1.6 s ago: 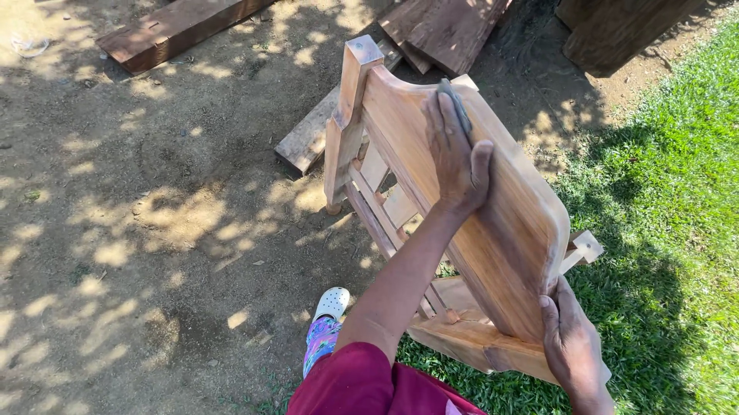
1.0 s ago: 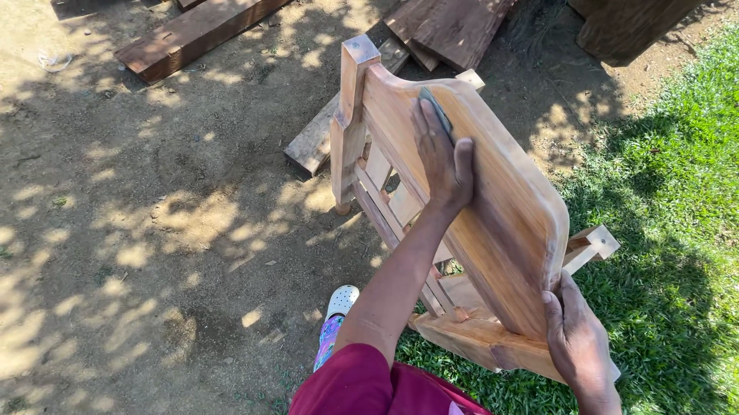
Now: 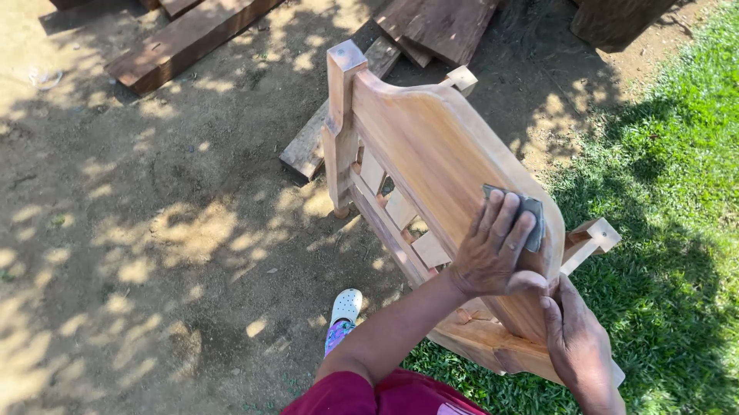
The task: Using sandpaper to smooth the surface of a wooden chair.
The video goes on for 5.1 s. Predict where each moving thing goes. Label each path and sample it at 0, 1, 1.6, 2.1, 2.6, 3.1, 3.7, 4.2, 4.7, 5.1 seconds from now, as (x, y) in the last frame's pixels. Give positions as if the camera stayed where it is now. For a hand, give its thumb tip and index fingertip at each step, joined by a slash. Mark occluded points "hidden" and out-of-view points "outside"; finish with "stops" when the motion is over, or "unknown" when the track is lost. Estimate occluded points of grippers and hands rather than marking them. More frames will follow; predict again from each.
folded grey sandpaper: (517, 216) (533, 251) (529, 268) (532, 262) (489, 227) (385, 122) (384, 125) (373, 113) (363, 116) (366, 125)
wooden chair: (450, 219) (464, 213) (464, 214) (458, 214) (452, 213) (446, 217) (418, 186) (435, 201) (429, 199) (444, 203)
left hand: (539, 280)/(516, 206) (547, 313)/(536, 246) (542, 326)/(523, 255) (545, 321)/(526, 248) (516, 279)/(479, 217) (416, 134)/(377, 117) (415, 161)/(384, 119) (396, 144)/(372, 109) (386, 145)/(363, 112) (384, 157)/(368, 121)
right hand: (549, 300)/(561, 274) (550, 298)/(565, 271) (549, 297)/(560, 270) (546, 295)/(556, 270) (548, 294)/(558, 267) (545, 289)/(556, 265) (520, 185)/(536, 183) (556, 214)/(559, 214) (556, 207)/(555, 213) (576, 224)/(567, 228)

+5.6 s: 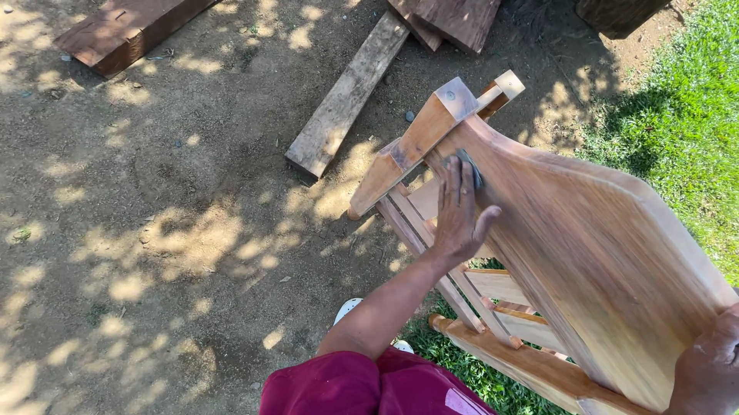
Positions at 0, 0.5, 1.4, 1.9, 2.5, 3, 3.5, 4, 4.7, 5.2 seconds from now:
folded grey sandpaper: (465, 169) (512, 188) (495, 160) (610, 265) (573, 170) (660, 296) (698, 262) (720, 290) (681, 368) (700, 391)
wooden chair: (537, 259) (539, 257) (543, 255) (594, 272) (569, 268) (575, 264) (579, 269) (578, 269) (583, 264) (591, 263)
left hand: (496, 211)/(464, 164) (543, 237)/(513, 182) (530, 216)/(497, 161) (593, 320)/(620, 267) (594, 196)/(554, 148) (660, 346)/(684, 303) (715, 337)/(708, 271) (718, 359)/outside (643, 405)/(711, 384) (653, 402)/(725, 403)
right hand: (738, 323)/(705, 309) (732, 334)/(712, 317) outside/(719, 314) outside outside/(737, 385) outside/(713, 384) outside/(713, 390) outside/(714, 393) outside/(720, 391) outside/(723, 393)

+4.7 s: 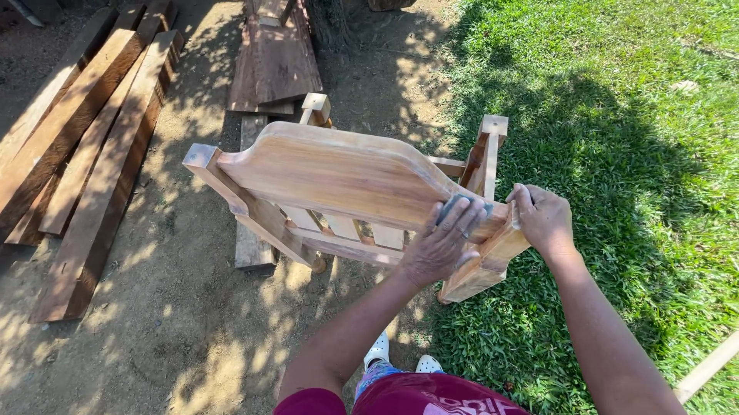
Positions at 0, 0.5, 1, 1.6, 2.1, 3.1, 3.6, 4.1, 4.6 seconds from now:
folded grey sandpaper: (464, 210) (484, 214) (492, 227) (487, 217) (491, 217) (461, 205) (458, 209) (453, 198) (453, 240)
wooden chair: (358, 202) (357, 198) (359, 200) (366, 195) (372, 187) (392, 187) stops
left hand: (478, 252)/(477, 205) (479, 245)/(492, 210) (477, 232)/(487, 205) (472, 220)/(482, 199) (471, 221)/(477, 205) (448, 206)/(462, 194) (442, 214)/(469, 203) (437, 218)/(460, 209) (438, 241)/(464, 232)
right hand: (518, 188)/(512, 200) (519, 186)/(512, 200) (519, 186)/(512, 200) (519, 187)/(514, 199) (526, 186)/(519, 201) (538, 183)/(530, 199) stops

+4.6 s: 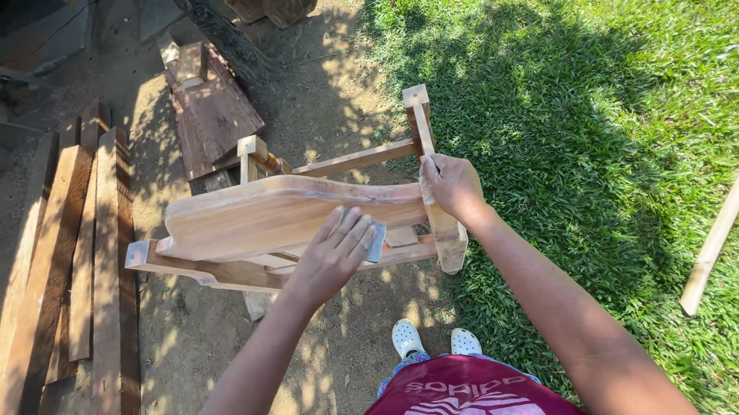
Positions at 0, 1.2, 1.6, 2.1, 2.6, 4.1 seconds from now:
folded grey sandpaper: (372, 241) (211, 383) (207, 390) (222, 388) (286, 278) (246, 175)
wooden chair: (312, 213) (338, 239) stops
left hand: (360, 248)/(376, 229) (223, 401)/(150, 414) (215, 411)/outside (232, 386)/(226, 375) (261, 337)/(262, 322) (289, 409)/(288, 401)
right hand: (425, 158)/(426, 169) (225, 367)/(224, 362) (217, 373)/(219, 369) (224, 377)/(226, 366) (294, 290)/(289, 265) (257, 199)/(235, 172)

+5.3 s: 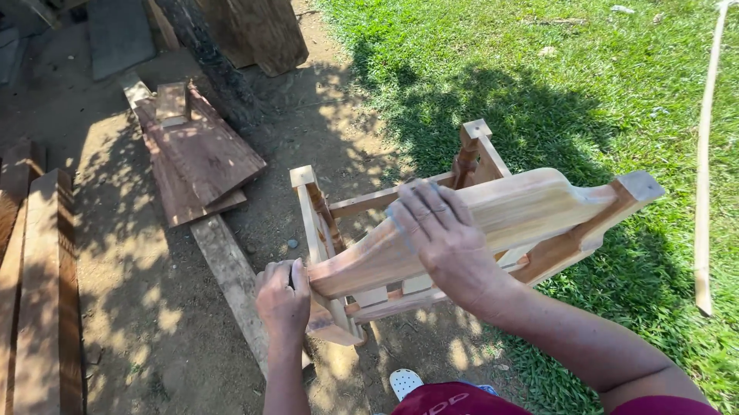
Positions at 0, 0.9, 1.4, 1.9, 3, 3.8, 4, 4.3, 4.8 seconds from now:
folded grey sandpaper: (410, 207) (393, 238) (401, 225) (349, 259) (357, 248) (375, 238) (341, 263) (370, 229) (335, 264)
wooden chair: (462, 236) (444, 248) (440, 249) (443, 252) (441, 250) (443, 250) (443, 248) (436, 246) (436, 248)
left hand: (300, 265)/(297, 265) (298, 269)/(298, 272) (296, 273)/(296, 277) (284, 269)/(296, 268) (277, 269)/(292, 271) stops
right hand: (417, 244)/(394, 209) (385, 278)/(371, 240) (400, 257)/(385, 222) (354, 289)/(335, 258) (359, 285)/(345, 251) (370, 273)/(358, 241) (339, 294)/(325, 260) (369, 269)/(355, 235) (326, 301)/(313, 269)

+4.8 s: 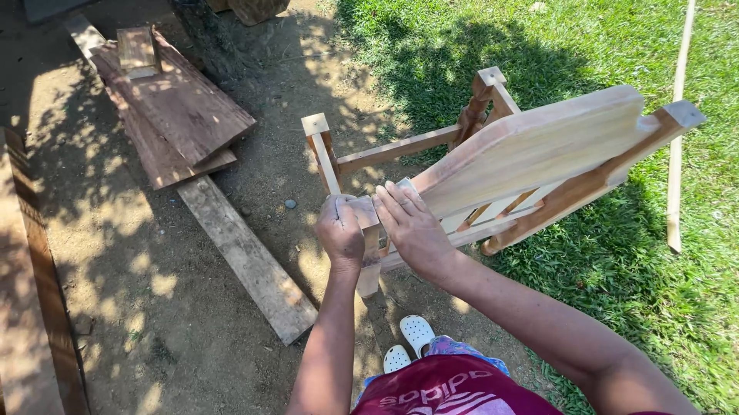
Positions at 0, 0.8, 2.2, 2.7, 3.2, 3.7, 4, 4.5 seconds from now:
folded grey sandpaper: (402, 190) (440, 165) (605, 84) (590, 107) (578, 115) (567, 116) (577, 119) (578, 111)
wooden chair: (479, 179) (484, 183) (474, 172) (499, 166) (488, 165) (493, 159) (485, 169) (488, 157)
left hand: (341, 202)/(352, 201) (343, 203)/(353, 200) (337, 202)/(329, 199) (411, 155)/(404, 158) (405, 160)/(391, 166) (410, 146)/(396, 153) (401, 159)/(384, 168) (402, 156)/(385, 166)
right hand: (395, 227)/(380, 197) (443, 200)/(426, 171) (613, 100)/(606, 66) (596, 119)/(590, 97) (585, 134)/(579, 99) (581, 140)/(573, 101) (585, 143)/(587, 109) (584, 136)/(585, 100)

